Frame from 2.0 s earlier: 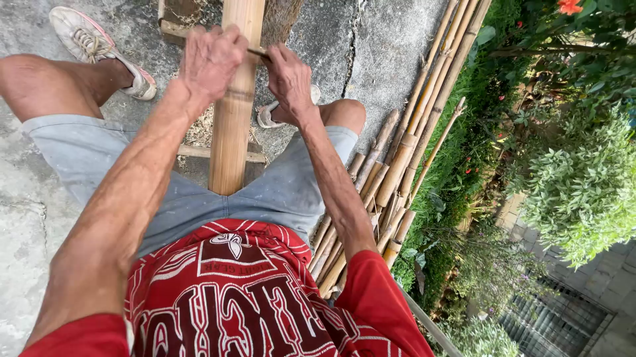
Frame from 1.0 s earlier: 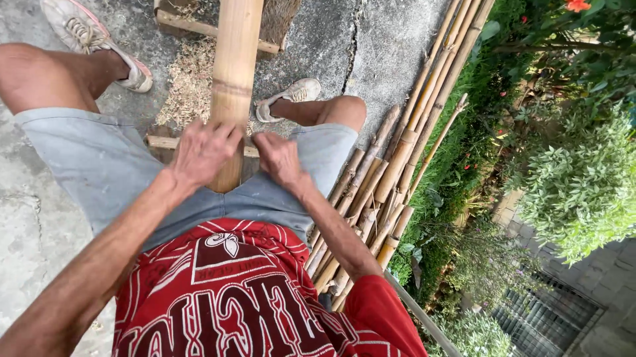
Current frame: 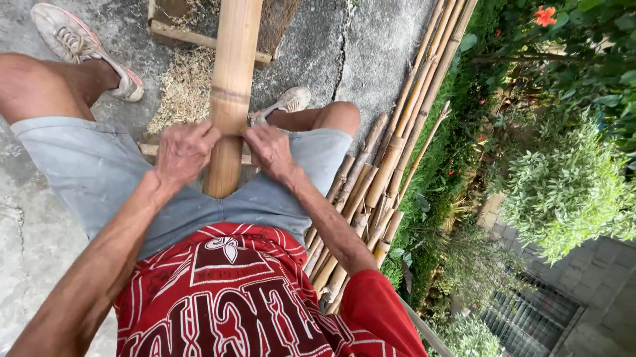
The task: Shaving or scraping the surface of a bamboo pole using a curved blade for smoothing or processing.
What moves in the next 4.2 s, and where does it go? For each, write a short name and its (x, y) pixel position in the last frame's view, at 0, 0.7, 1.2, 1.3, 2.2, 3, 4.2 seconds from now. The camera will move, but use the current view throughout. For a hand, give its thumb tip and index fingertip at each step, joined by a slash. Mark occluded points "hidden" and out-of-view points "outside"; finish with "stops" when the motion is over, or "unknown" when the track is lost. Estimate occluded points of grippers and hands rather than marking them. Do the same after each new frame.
curved dark blade with handle: (233, 136) outside (234, 46) (230, 57) (237, 76) (248, 81) (242, 154)
thick pale bamboo pole: (234, 73) outside outside outside (235, 65) stops
left hand: (208, 140)/(212, 137) (245, 134)/(212, 116) (239, 136)/(222, 114) (223, 116)/(187, 86) (199, 68)/(204, 70) (224, 76)/(219, 78) (220, 154)/(221, 149)
right hand: (250, 140)/(246, 135) outside (259, 63)/(250, 49) (259, 84)/(247, 65) (251, 84)/(259, 86) (263, 89)/(271, 90) (263, 158)/(260, 151)

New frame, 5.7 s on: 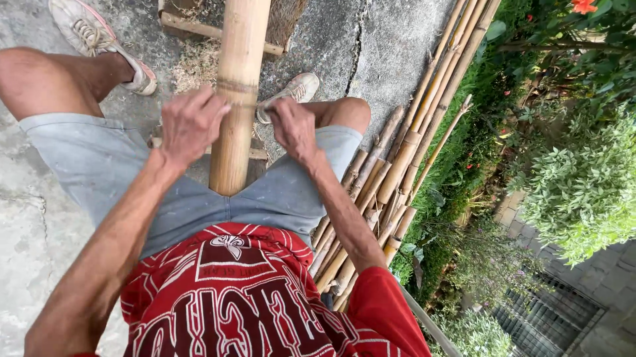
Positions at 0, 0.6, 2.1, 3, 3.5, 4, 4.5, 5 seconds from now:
curved dark blade with handle: (249, 105) (264, 8) (261, 50) (267, 34) (292, 12) (242, 84) (245, 105) (237, 146)
thick pale bamboo pole: (240, 67) (240, 67) (240, 67) (240, 67) (240, 79) (235, 85) stops
left hand: (228, 108)/(219, 107) outside (232, 38)/(226, 41) (234, 24)/(229, 21) (249, 155)/(219, 126) (213, 130)/(180, 96) (204, 108)/(213, 98) (193, 156)/(205, 142)
right hand: (272, 114)/(273, 109) (284, 21)/(288, 21) (272, 60)/(274, 63) (288, 49)/(288, 50) (283, 4)/(287, 6) (255, 92)/(259, 88) (266, 111)/(266, 112) (257, 150)/(255, 140)

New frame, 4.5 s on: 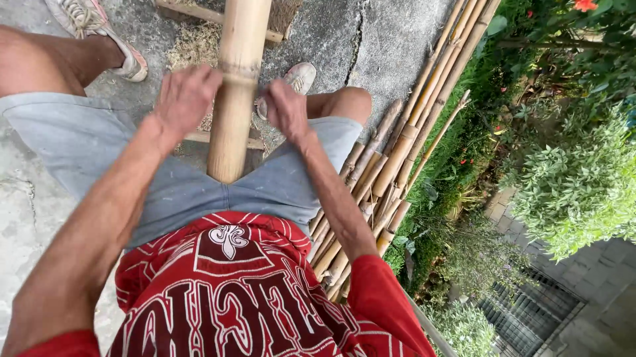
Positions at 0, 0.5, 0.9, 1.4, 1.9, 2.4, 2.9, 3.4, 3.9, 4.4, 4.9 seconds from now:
curved dark blade with handle: (246, 84) (238, 127) (266, 44) (241, 132) (268, 21) (274, 36) (285, 39) (313, 16) (320, 1) (319, 14) (278, 53)
thick pale bamboo pole: (241, 61) (241, 61) (241, 61) (241, 61) (241, 61) (250, 38) (255, 21) (237, 44) (249, 63) (258, 49) (260, 51)
left hand: (204, 87)/(214, 77) (195, 136)/(206, 121) (236, 40)/(230, 42) (212, 138)/(210, 135) (218, 19)/outside (258, 136)/(220, 115) (259, 121)/(228, 98) (256, 0)/outside (254, 164)/(220, 144) (271, 139)/(233, 119) (270, 136)/(236, 114)
right hand: (268, 92)/(268, 92) (258, 132)/(256, 121) (280, 57)/(284, 56) (257, 136)/(260, 131) (281, 40)/(283, 42) (279, 62)/(282, 53) (286, 56)/(285, 50) (303, 37)/(304, 34) (316, 12)/(316, 2) (317, 29)/(317, 20) (293, 65)/(295, 57)

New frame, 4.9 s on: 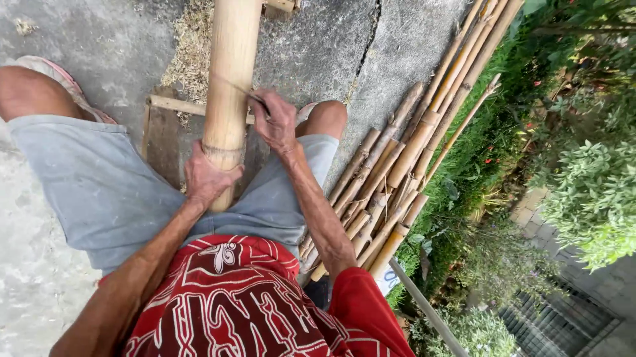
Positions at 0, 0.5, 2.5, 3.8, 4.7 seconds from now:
curved dark blade with handle: (242, 91) (218, 124) (262, 30) (255, 33) (270, 28)
thick pale bamboo pole: (230, 84) (218, 101) (236, 112) stops
left hand: (241, 165)/(209, 143) (231, 173)/(196, 150) (214, 49)/(213, 45) (210, 59)/(212, 56) (221, 46)/(226, 32)
right hand: (259, 101)/(259, 95) (236, 132)/(242, 130) (280, 40)/(280, 43) (266, 62)/(269, 59) (275, 28)/(274, 27)

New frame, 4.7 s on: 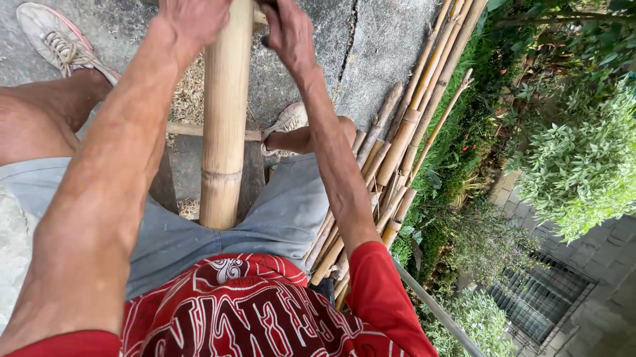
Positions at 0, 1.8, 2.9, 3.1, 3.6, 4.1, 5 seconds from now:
curved dark blade with handle: (266, 2) (241, 18) (225, 101) (221, 154) (238, 62) (230, 51) (238, 53)
right hand: (270, 5)/(268, 3) (258, 29)/(259, 26) (241, 110)/(252, 115) (236, 154)/(245, 155) (252, 67)/(262, 76) (244, 61)/(251, 63) (251, 57)/(264, 64)

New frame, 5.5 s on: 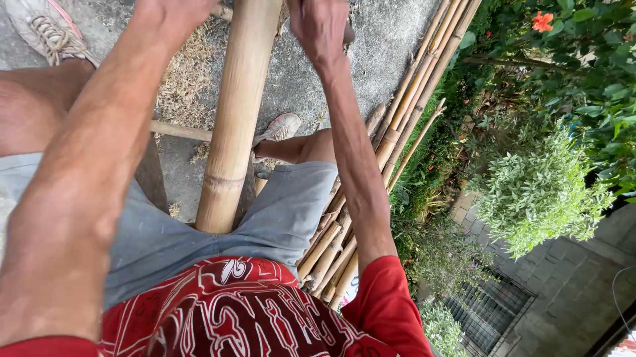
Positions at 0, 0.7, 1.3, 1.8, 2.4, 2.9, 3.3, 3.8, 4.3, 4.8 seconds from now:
curved dark blade with handle: (250, 74) (237, 117) (258, 7) outside (230, 124) (253, 12) (287, 2) outside (255, 94) (255, 111)
thick pale bamboo pole: (238, 104) (238, 104) (238, 104) (238, 104) (238, 104) (238, 104) (238, 104) (244, 90) (247, 85) (247, 85)

